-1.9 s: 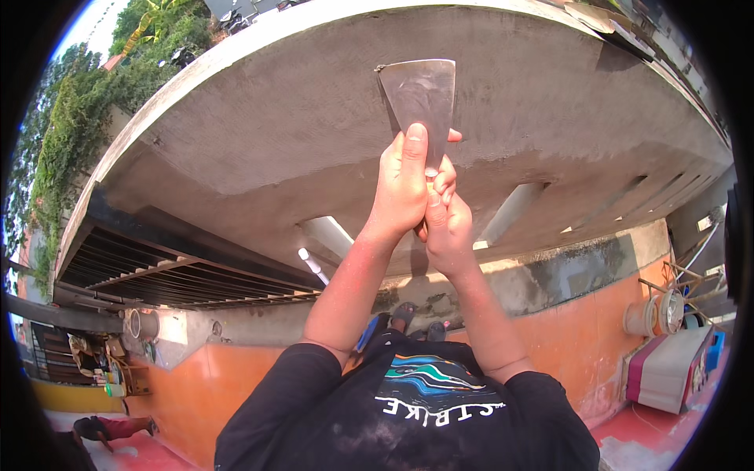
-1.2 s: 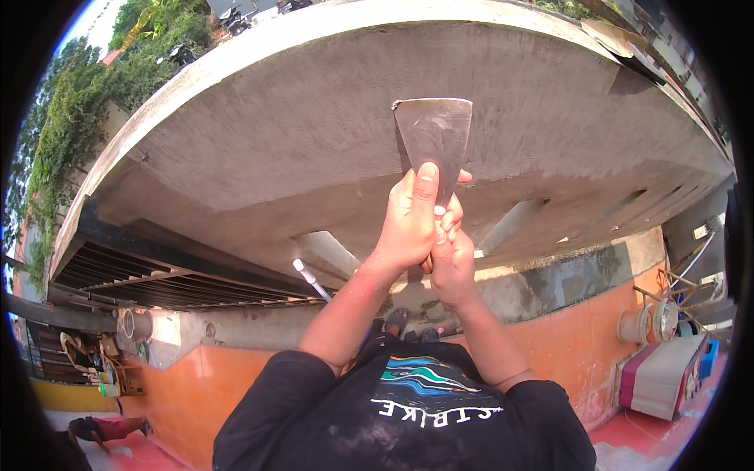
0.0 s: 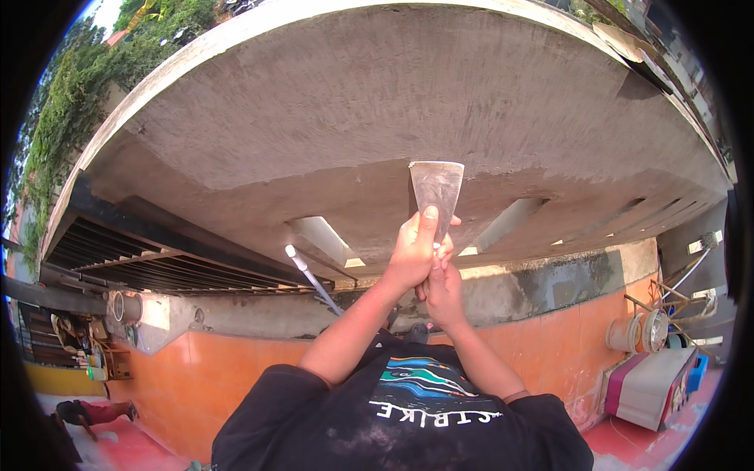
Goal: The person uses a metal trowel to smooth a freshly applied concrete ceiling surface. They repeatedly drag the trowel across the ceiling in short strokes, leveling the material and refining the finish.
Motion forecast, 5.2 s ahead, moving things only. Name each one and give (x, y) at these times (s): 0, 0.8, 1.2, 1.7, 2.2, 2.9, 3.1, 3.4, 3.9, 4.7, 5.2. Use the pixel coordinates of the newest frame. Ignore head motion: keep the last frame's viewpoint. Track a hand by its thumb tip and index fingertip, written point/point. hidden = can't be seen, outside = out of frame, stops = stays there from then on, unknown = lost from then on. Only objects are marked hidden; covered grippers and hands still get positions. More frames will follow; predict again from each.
metal trowel with wooden handle: (436, 210) (433, 147) (437, 208) (438, 204) (436, 203) (446, 209) (439, 204) (427, 174) (438, 229) (425, 215) (429, 190)
left hand: (432, 205)/(454, 223) (422, 149)/(454, 172) (431, 204)/(455, 224) (433, 200)/(457, 223) (429, 196)/(453, 216) (425, 203)/(452, 205) (428, 202)/(451, 209) (418, 168)/(443, 181) (418, 203)/(451, 220) (417, 192)/(455, 211) (423, 162)/(470, 188)
right hand: (437, 256)/(421, 266) (440, 215)/(422, 229) (436, 259)/(420, 270) (438, 254)/(423, 270) (435, 248)/(424, 260) (450, 250)/(436, 268) (440, 247)/(428, 264) (430, 219)/(417, 232) (442, 274)/(423, 277) (431, 261)/(416, 258) (436, 243)/(422, 242)

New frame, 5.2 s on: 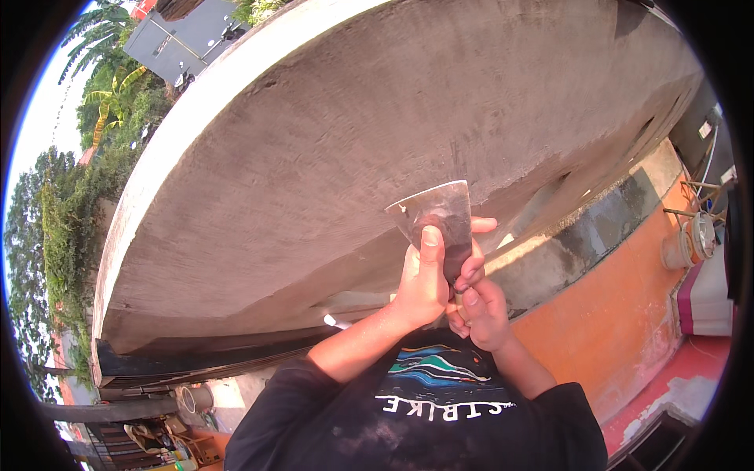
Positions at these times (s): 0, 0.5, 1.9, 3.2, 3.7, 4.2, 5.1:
left hand: (422, 227)/(487, 221) (410, 228)/(475, 235) (429, 225)/(484, 245) (425, 226)/(481, 245) (433, 229)/(485, 252) (427, 211)/(485, 238) (446, 226)/(491, 254)

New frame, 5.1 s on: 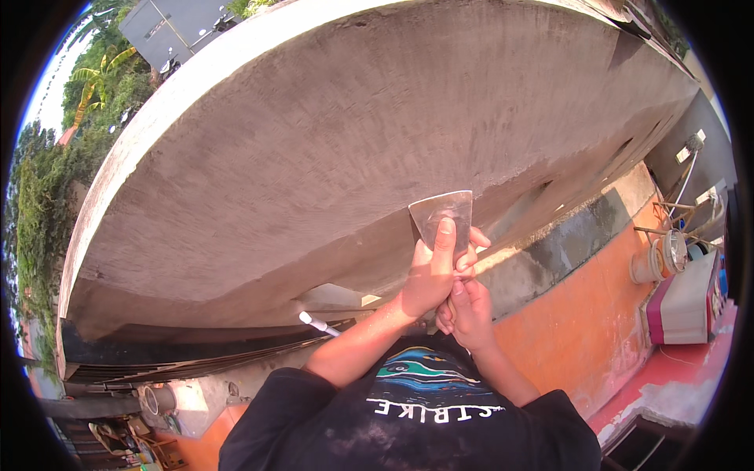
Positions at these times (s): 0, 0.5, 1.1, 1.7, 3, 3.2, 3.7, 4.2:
metal trowel with wooden handle: (447, 238) (444, 230) (437, 227) (435, 250) (448, 242) (454, 198) (463, 204) (474, 236)
left hand: (447, 215)/(484, 246) (442, 205)/(482, 238) (433, 211)/(475, 241) (440, 224)/(466, 256) (455, 204)/(486, 245) (454, 185)/(489, 225) (463, 186)/(495, 225) (488, 228)/(504, 243)
right hand: (456, 280)/(442, 288) (454, 277)/(440, 284) (451, 281)/(439, 283) (445, 285)/(433, 293) (452, 274)/(441, 289) (470, 263)/(456, 275) (470, 264)/(456, 272) (481, 286)/(456, 293)

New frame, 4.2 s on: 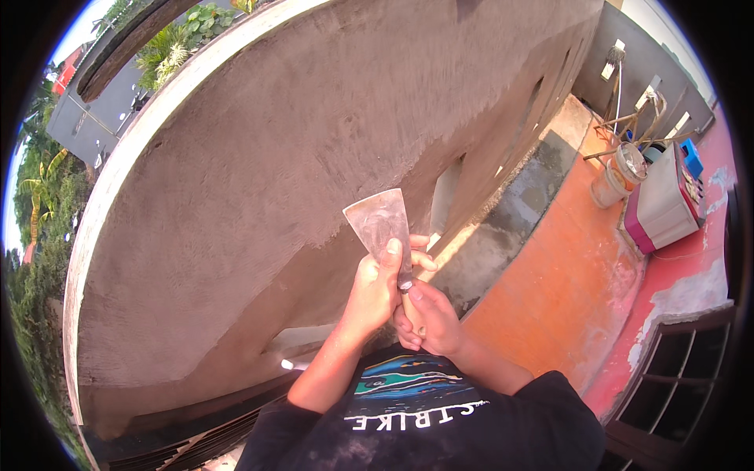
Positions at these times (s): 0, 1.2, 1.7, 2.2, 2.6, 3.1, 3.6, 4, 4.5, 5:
metal trowel with wooden handle: (389, 243) (411, 223) (388, 238) (389, 244) (367, 211) (394, 245) (390, 235) (370, 226) (389, 247) (390, 242)
left hand: (393, 232)/(423, 236) (404, 209)/(444, 224) (374, 232)/(421, 239) (373, 238)/(423, 246) (350, 202)/(409, 225) (380, 237)/(428, 252) (373, 221)/(431, 241) (348, 211)/(406, 236) (373, 238)/(423, 256) (376, 230)/(424, 251)
right hand: (415, 285)/(395, 300) (437, 261)/(432, 270) (420, 284)/(417, 287) (422, 288)/(419, 287) (405, 270)/(400, 271) (426, 294)/(422, 297) (422, 286)/(417, 286) (396, 274)/(392, 274) (416, 294)/(413, 299) (421, 289)/(418, 295)

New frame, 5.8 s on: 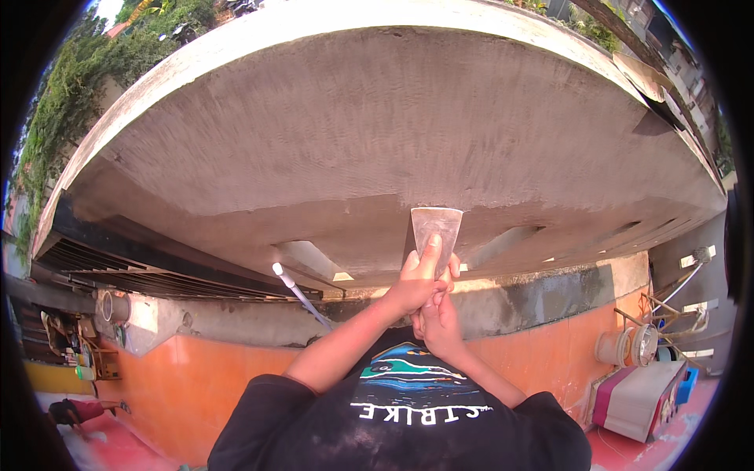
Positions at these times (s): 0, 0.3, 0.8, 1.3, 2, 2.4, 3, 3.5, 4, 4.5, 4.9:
metal trowel with wooden handle: (435, 247) (432, 247) (417, 288) (408, 273) (408, 306) (405, 306) (415, 303) (445, 261) (449, 250) stops
left hand: (433, 233)/(452, 273) (435, 235)/(449, 272) (424, 277)/(434, 298) (412, 261)/(422, 291) (427, 331)/(410, 328) (424, 332)/(409, 326) (442, 329)/(427, 321) (444, 245)/(469, 276) (441, 233)/(474, 271) (441, 235)/(473, 277) (441, 236)/(476, 278)
right hand: (426, 297)/(420, 296) (420, 293)/(416, 291) (428, 341)/(425, 333) (436, 314)/(439, 319) (394, 326)/(385, 312) (396, 329)/(391, 320) (415, 331)/(396, 314) (457, 324)/(427, 314) (450, 300)/(437, 305) (444, 303)/(438, 304) (444, 307)/(438, 308)

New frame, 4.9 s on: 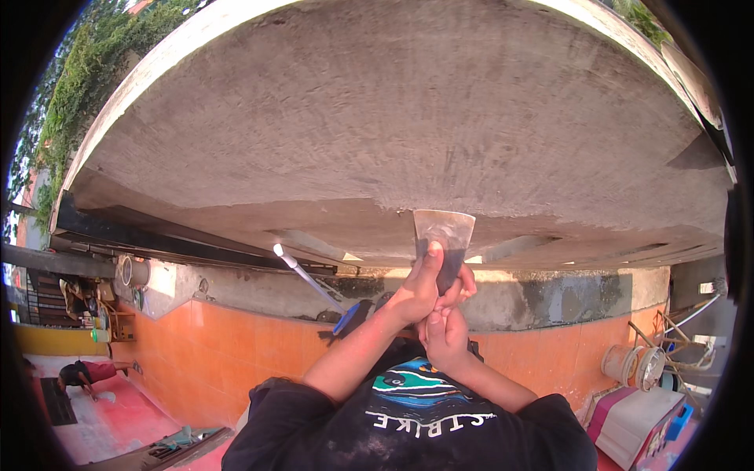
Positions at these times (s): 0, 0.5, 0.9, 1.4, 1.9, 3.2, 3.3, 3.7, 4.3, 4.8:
metal trowel with wooden handle: (443, 256) (446, 232) (440, 259) (428, 253) (429, 252) (429, 253) (428, 252) stops
left hand: (430, 243)/(469, 290) (423, 208)/(475, 266) (419, 254)/(450, 263) (416, 249)/(434, 264) (416, 245)/(429, 261) (414, 246)/(432, 267) (413, 245)/(429, 265) (414, 243)/(428, 274) (414, 241)/(422, 266) (413, 245)/(424, 266)
right hand: (432, 315)/(427, 314) (438, 291)/(434, 281) (435, 313)/(426, 307) (421, 309)/(420, 309) (416, 305)/(414, 304) (414, 307)/(409, 306) (412, 305)/(408, 306) (414, 307)/(413, 310) (412, 298)/(408, 295) (415, 306)/(406, 301)

